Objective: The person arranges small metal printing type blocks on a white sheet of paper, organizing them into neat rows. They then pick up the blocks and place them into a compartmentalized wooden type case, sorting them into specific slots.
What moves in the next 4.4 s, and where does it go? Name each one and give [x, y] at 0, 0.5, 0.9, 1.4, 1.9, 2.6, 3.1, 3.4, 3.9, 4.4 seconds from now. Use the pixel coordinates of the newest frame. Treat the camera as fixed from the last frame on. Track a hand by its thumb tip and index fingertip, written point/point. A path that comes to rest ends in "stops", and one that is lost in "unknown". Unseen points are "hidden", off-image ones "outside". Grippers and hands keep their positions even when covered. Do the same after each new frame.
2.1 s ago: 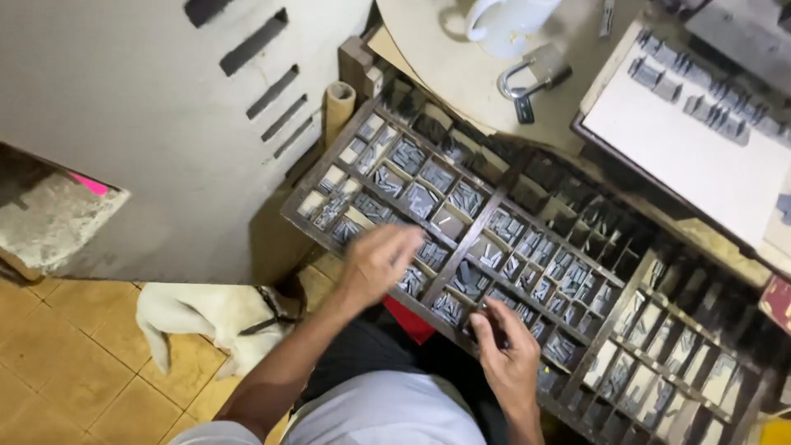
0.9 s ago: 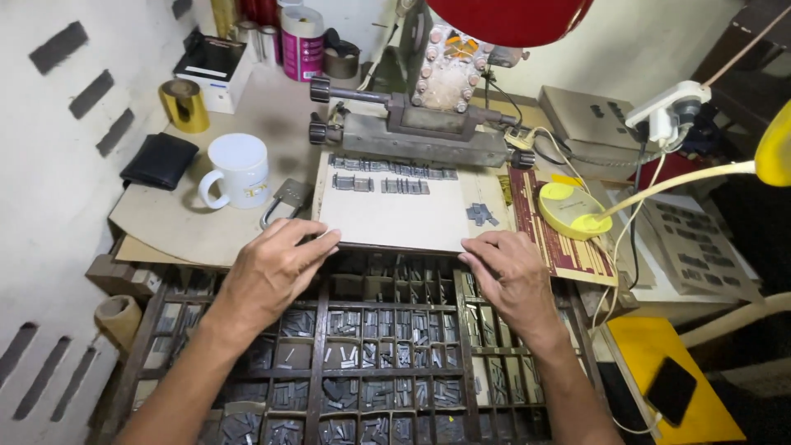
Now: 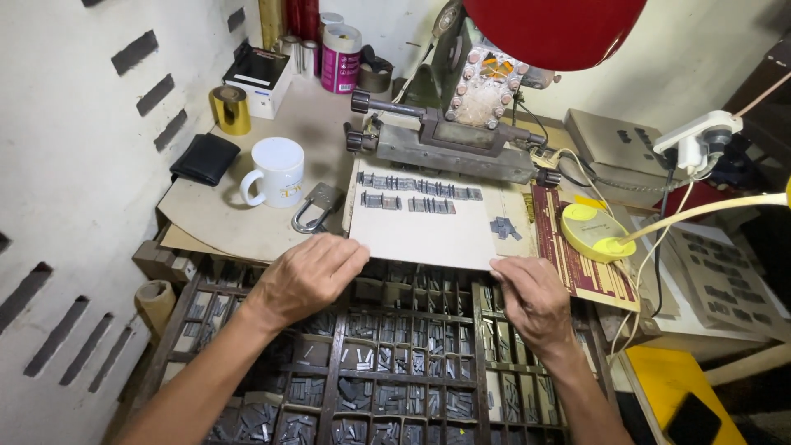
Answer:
white paper sheet: [421, 218] [419, 238] stops
medium row of metal type: [431, 206] [431, 206] [431, 206] [431, 206] [431, 206] [431, 206] [431, 206] [431, 206] [431, 241] [443, 266]
left hand: [361, 258]/[359, 255] [347, 313]/[351, 300] [330, 218]/[345, 199] [319, 225]/[348, 200] [326, 227]/[355, 211] [350, 245]/[353, 222] [392, 239]/[401, 229] [346, 226]/[361, 223] [398, 246]/[400, 247] [408, 275]/[416, 269]
right hand: [500, 275]/[492, 270] [503, 323]/[500, 305] [500, 322]/[502, 304] [499, 321]/[500, 306] [505, 260]/[503, 248] [468, 248]/[459, 232] [482, 241]/[475, 224] [480, 248]/[474, 231] [458, 245]/[444, 224] [470, 272]/[454, 250]

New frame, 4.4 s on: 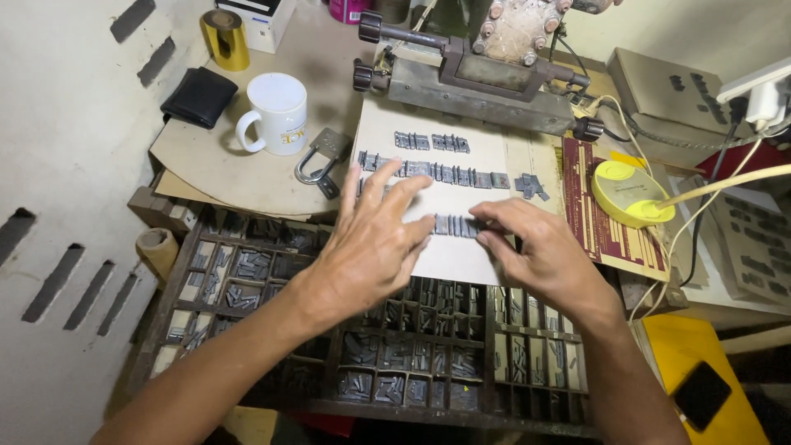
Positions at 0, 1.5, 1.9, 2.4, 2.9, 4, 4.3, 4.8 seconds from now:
medium row of metal type: [456, 226] [463, 242] stops
short reddish-stained row of metal type: hidden [381, 193] [386, 211] [386, 229] stops
ridged row of metal type: [452, 176] [452, 176] [452, 176] [452, 176] [455, 178] [458, 197] [447, 207] [436, 208]
flat gray metal spacer blocks: [493, 180] [493, 180] [493, 180] [493, 180] [495, 181] [502, 196] [490, 208] [485, 211]
left hand: [416, 237]/[425, 230] [352, 218]/[352, 191] [349, 236]/[357, 210] [376, 200]/[387, 185] [426, 185]/[428, 169] [432, 198]/[436, 188] [423, 205]/[428, 196] [412, 204]/[419, 187]
right hand: [486, 236]/[470, 210] [441, 212]/[411, 179] [434, 233]/[410, 201] [516, 189]/[513, 159] [512, 193]/[501, 156] [515, 207]/[500, 174] [511, 220]/[495, 181] [500, 203]/[480, 173]

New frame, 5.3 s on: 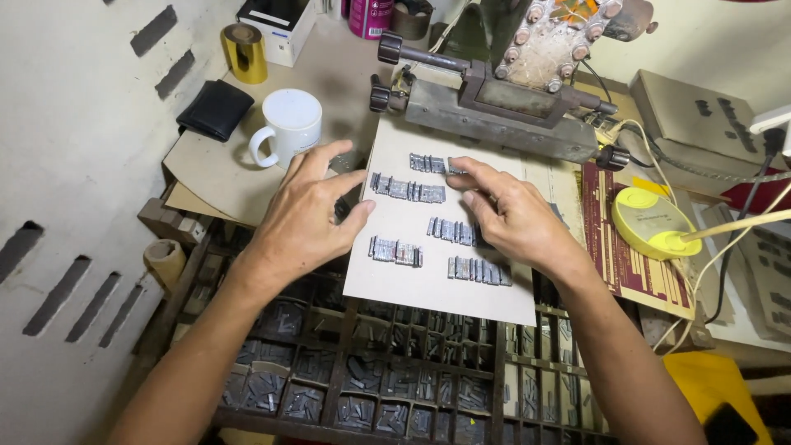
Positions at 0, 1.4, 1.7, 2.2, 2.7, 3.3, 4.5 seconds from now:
left hand: [363, 209]/[364, 178] [368, 207]/[371, 184] [368, 207]/[371, 184] [366, 206]/[371, 185] [366, 208]/[369, 184] [366, 207]/[369, 184] [394, 225]/[412, 244]
right hand: [474, 199]/[449, 163] [477, 200]/[456, 170] [463, 201]/[448, 164] [452, 203]/[444, 160] [460, 199]/[445, 158] [451, 206]/[441, 164] [538, 243]/[525, 218]

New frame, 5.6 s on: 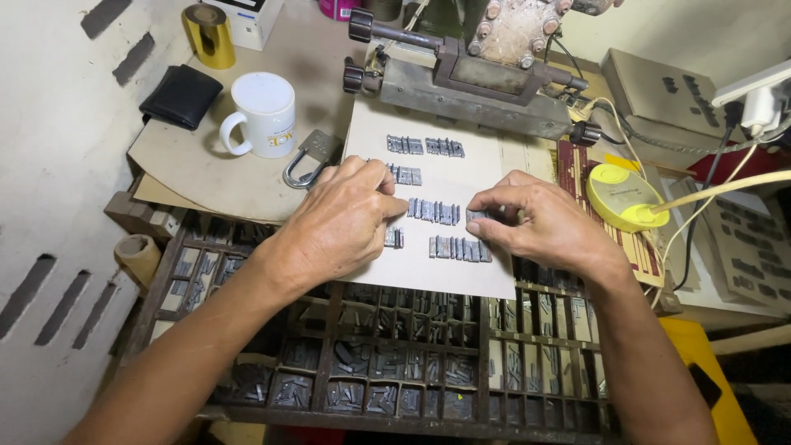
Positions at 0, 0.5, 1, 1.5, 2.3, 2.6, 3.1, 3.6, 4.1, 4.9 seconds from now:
ridged row of metal type: [430, 211] [428, 210] [427, 204] [444, 195] [451, 181] stops
tiny bunch of metal type: [454, 215] [457, 208] [461, 200] [465, 193] [470, 183] stops
left hand: [378, 212]/[392, 229] [381, 215]/[391, 229] [378, 212]/[389, 228] [402, 204]/[405, 217] [411, 181]/[411, 200] [412, 181]/[414, 196] [362, 235]/[393, 207] [250, 307]/[278, 267] [243, 357]/[245, 327] [243, 357]/[255, 333]
right hand: [476, 226]/[473, 209] [450, 227]/[435, 192] [447, 213]/[431, 189] [465, 204]/[450, 181] [473, 191]/[462, 170] [481, 173]/[465, 159] [482, 191]/[468, 166] [455, 193]/[452, 175] [496, 187]/[481, 161] [487, 196]/[475, 158]

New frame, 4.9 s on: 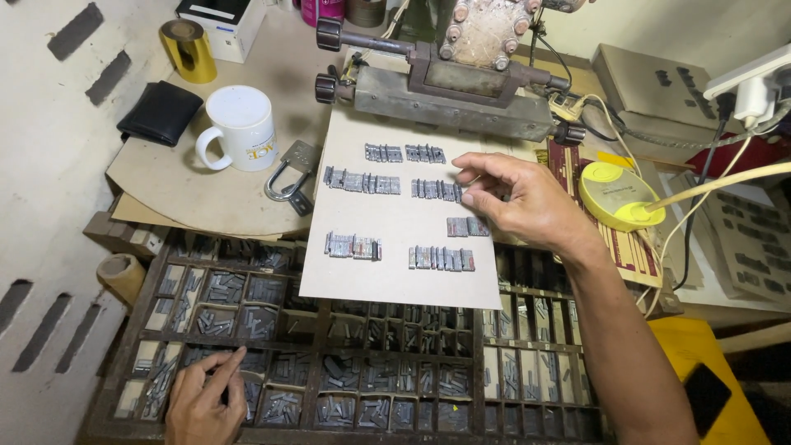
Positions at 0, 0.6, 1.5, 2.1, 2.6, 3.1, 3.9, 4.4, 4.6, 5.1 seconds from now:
tiny bunch of metal type: [456, 193] [453, 191] [459, 165] [456, 164] [454, 164] hidden hidden [452, 163] stops
left hand: [230, 372]/[242, 348] [232, 372]/[242, 348] [230, 373]/[242, 345] [238, 375]/[246, 345] [238, 377]/[244, 349] [230, 369]/[238, 347] [232, 375]/[240, 346] [238, 347]/[237, 320] [238, 267]/[254, 247] [291, 199]/[320, 178]
right hand: [467, 201]/[453, 163] [449, 204]/[438, 159] [454, 174]/[446, 142] [466, 175]/[463, 134] [462, 169]/[458, 134] [422, 180]/[413, 146] [400, 189]/[392, 150] [473, 196]/[453, 176] [467, 204]/[436, 173] [450, 204]/[420, 168]

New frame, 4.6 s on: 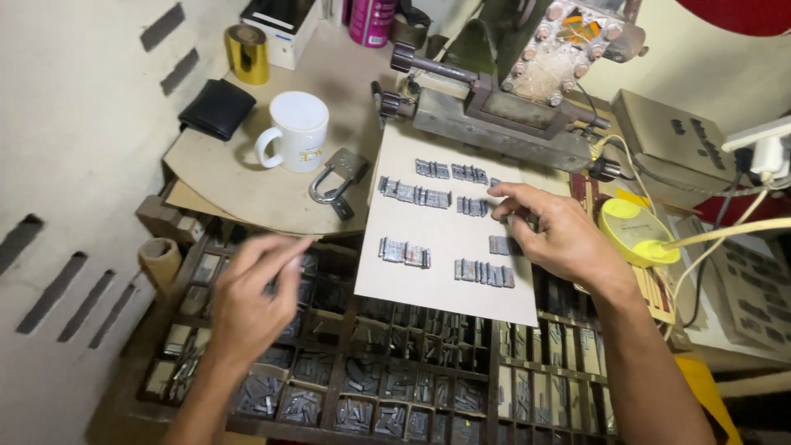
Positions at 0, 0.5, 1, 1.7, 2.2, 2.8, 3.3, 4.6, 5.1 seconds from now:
left hand: [292, 261]/[310, 244] [350, 203]/[378, 186] [353, 208]/[390, 191] [357, 212]/[391, 182] [386, 202]/[388, 157] [399, 198]/[412, 166] [395, 195]/[410, 169] [396, 194]/[409, 176] [384, 206]/[403, 170]
right hand: [515, 225]/[488, 193] [501, 223]/[475, 187] [505, 222]/[478, 185] [507, 221]/[485, 188] [568, 210]/[561, 181] [473, 214]/[468, 187] [470, 209]/[460, 186] [472, 211]/[461, 191] [563, 232]/[552, 210]

